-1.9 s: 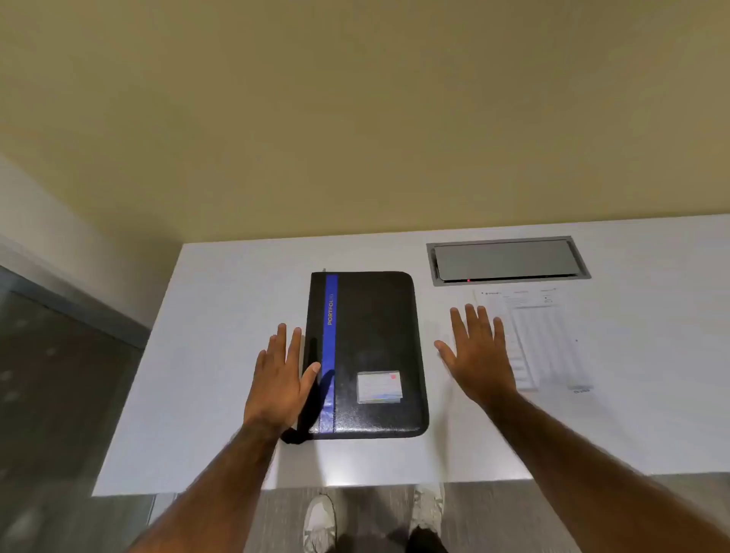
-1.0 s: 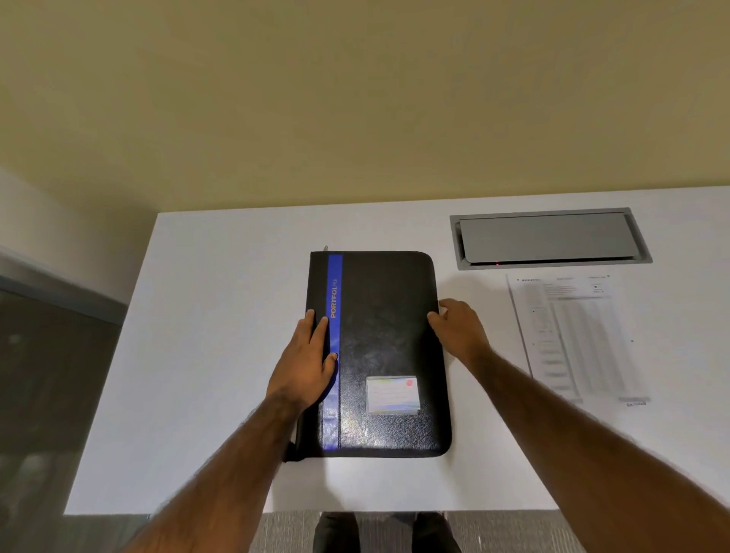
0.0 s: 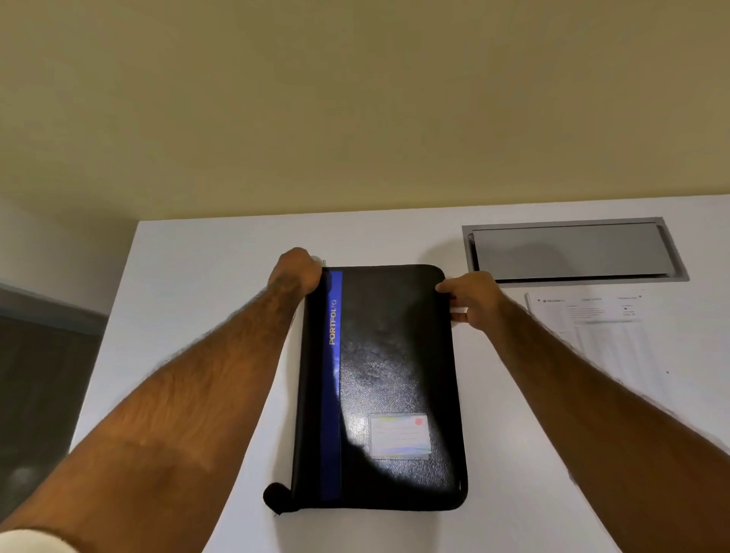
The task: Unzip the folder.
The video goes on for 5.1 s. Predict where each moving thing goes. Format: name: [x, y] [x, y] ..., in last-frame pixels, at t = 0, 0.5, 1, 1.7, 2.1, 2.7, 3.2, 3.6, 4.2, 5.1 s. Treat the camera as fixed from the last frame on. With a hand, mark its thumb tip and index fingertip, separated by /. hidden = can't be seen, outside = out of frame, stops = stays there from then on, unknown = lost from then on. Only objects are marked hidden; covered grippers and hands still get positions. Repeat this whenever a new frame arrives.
left hand: [314, 261]/[306, 269] [329, 264]/[311, 255] [326, 257]/[321, 249] [331, 266]/[317, 251] unknown
right hand: [437, 289]/[438, 290] [444, 287]/[444, 288] [442, 286]/[444, 284] [440, 287]/[440, 287] [437, 287]/[438, 286] [442, 288]/[440, 287] [448, 286]/[446, 288] [445, 285]/[446, 277] [440, 275]/[442, 276] [463, 317]/[459, 321]

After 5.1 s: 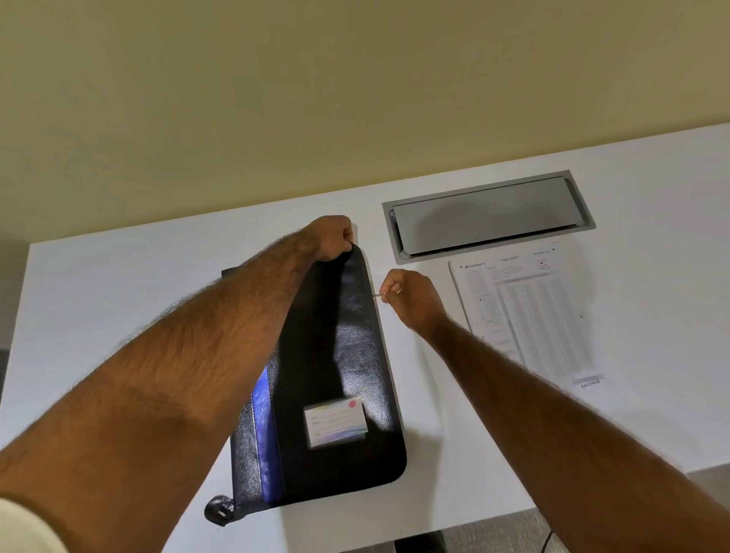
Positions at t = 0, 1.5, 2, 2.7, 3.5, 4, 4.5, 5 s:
left hand: [346, 245]/[345, 241] [365, 330]/[376, 326] [363, 321]/[373, 318] [365, 425]/[359, 451] [383, 473]/[373, 485] [370, 481]/[374, 498] [383, 474]/[379, 485] [357, 486]/[365, 499]
right hand: [388, 294]/[384, 299] [414, 396]/[406, 395] [429, 449]/[422, 451] [393, 482]/[386, 484] [401, 431]/[395, 422] [398, 427]/[406, 440] [400, 429]/[401, 439] [400, 449]/[396, 446]

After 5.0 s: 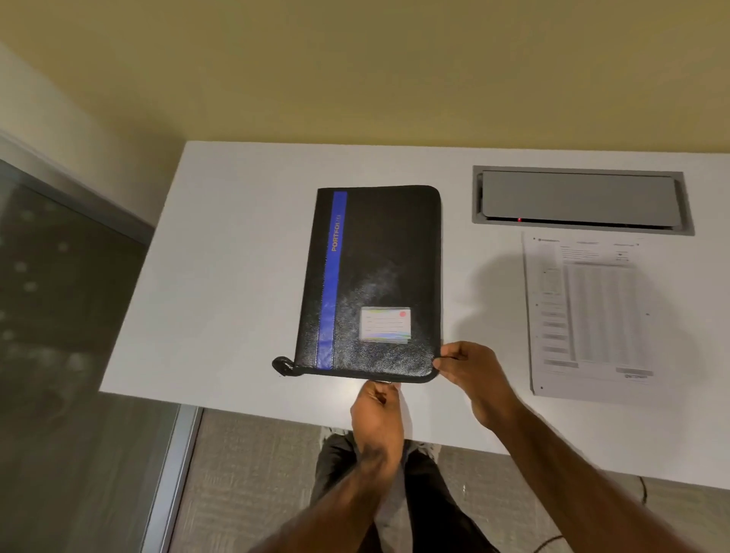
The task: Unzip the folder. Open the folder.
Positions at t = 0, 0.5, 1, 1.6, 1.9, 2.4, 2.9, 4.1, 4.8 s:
black zippered portfolio folder with blue stripe: [373, 280] [376, 283] [375, 282] [368, 274] [343, 275] [301, 275] [295, 276] [288, 292] [293, 291]
left hand: [390, 388]/[395, 397] [322, 380]/[322, 395] [279, 381]/[277, 391] [337, 367]/[304, 322] [286, 361]/[282, 328] [245, 342]/[244, 385] [228, 344]/[234, 354] [243, 354]/[246, 386] [552, 371]/[559, 325]
right hand: [435, 366]/[434, 362] [438, 366]/[433, 363] [438, 364]/[433, 360] [391, 347]/[399, 346] [290, 335]/[299, 325] [363, 372]/[376, 316] [366, 373]/[377, 316] [408, 361]/[420, 327] [642, 385]/[647, 387]

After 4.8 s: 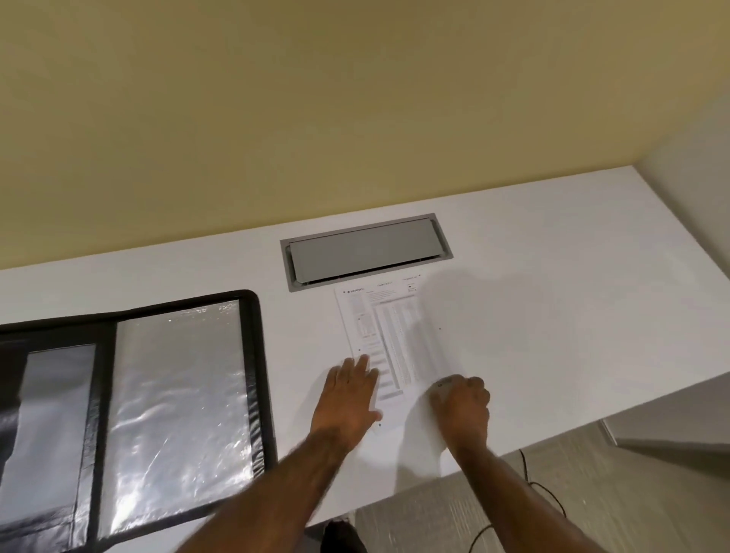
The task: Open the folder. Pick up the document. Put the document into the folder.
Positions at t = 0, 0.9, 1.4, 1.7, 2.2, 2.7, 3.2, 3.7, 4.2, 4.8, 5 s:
stack of printed white sheets: [396, 342] [406, 346] [398, 323] [413, 316] [403, 308] [405, 313] [324, 302] [170, 259] [172, 216] [168, 211] [165, 211]
left hand: [379, 407]/[374, 363] [382, 410]/[374, 366] [370, 309]/[371, 296] [385, 304]/[380, 294] [375, 306]/[361, 293] [372, 309]/[362, 298] [284, 287]/[281, 274] [76, 244]/[89, 241] [154, 335]/[158, 315] [153, 324]/[155, 327] [150, 321]/[155, 327]
right hand: [444, 391]/[450, 390] [445, 347]/[440, 343] [451, 349]/[441, 334] [444, 330]/[438, 309] [435, 318]/[433, 300] [436, 323]/[433, 302] [372, 308]/[360, 298] [224, 255]/[212, 250] [212, 214]/[212, 214] [208, 207]/[213, 207] [207, 206]/[212, 205]

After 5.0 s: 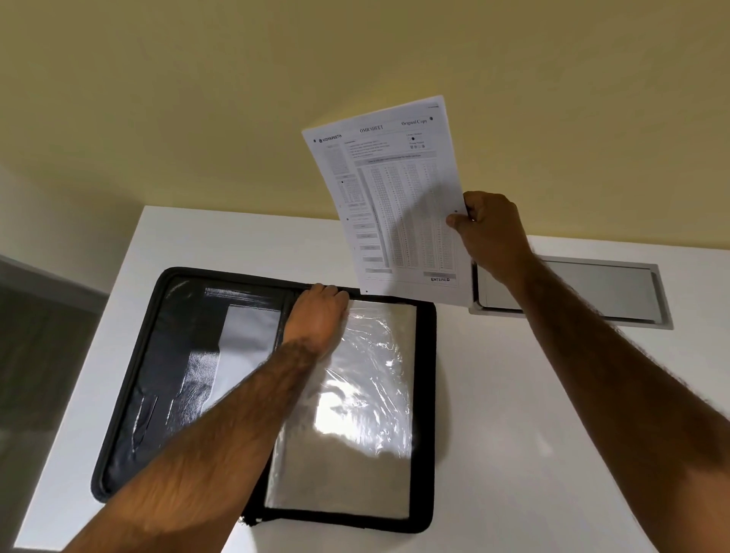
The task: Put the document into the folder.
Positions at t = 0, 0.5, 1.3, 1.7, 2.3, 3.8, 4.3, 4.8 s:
black zippered portfolio folder with blue stripe: [271, 393] [271, 393] [272, 393] [274, 394] [275, 394] [276, 396] [280, 398] [287, 400]
stack of printed white sheets: [395, 203] [400, 202] [363, 196] [344, 197] [335, 192] [316, 234] [328, 232] [347, 236]
left hand: [339, 308]/[339, 314] [333, 308]/[331, 314] [341, 318]/[342, 321] [337, 319]/[347, 311] [347, 329]/[358, 320] [390, 329]/[388, 333] [400, 325]/[400, 341] [411, 319]/[404, 324]
right hand: [451, 213]/[450, 211] [459, 213]/[460, 214] [423, 206]/[424, 210] [406, 203]/[408, 211] [398, 201]/[405, 205] [366, 230]/[372, 229] [379, 229]/[385, 232] [398, 243]/[403, 250]

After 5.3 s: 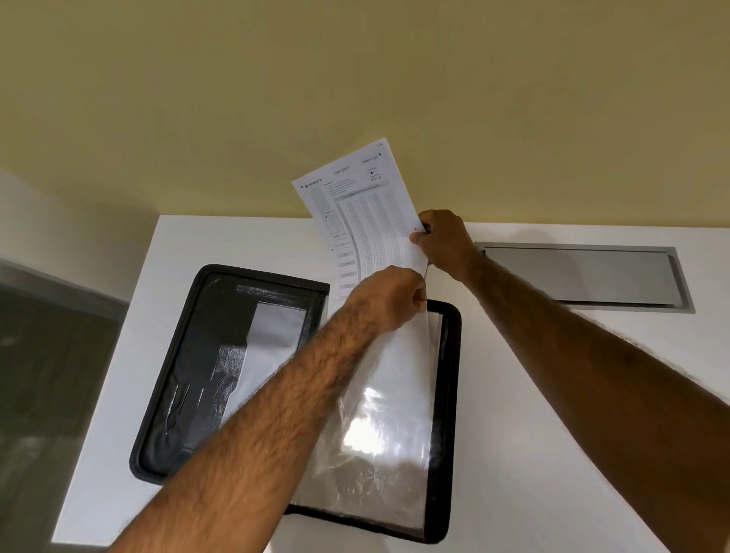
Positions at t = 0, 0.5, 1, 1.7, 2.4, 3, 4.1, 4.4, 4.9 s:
stack of printed white sheets: [364, 228] [370, 231] [373, 241] [381, 298] [372, 350] [377, 371] [374, 404] [374, 409] [373, 415]
left hand: [417, 302]/[418, 304] [427, 307]/[427, 310] [426, 301]/[433, 306] [432, 309]/[431, 317] [437, 302]/[434, 305] [394, 312]/[404, 322] [397, 312]/[404, 316] [400, 311]/[407, 316] [347, 387]/[331, 366]
right hand: [417, 236]/[418, 237] [417, 241]/[420, 243] [419, 259]/[417, 257] [421, 266]/[421, 264] [430, 295]/[423, 273] [428, 293]/[407, 284] [430, 338]/[410, 336] [422, 335]/[413, 336] [441, 393]/[456, 371]

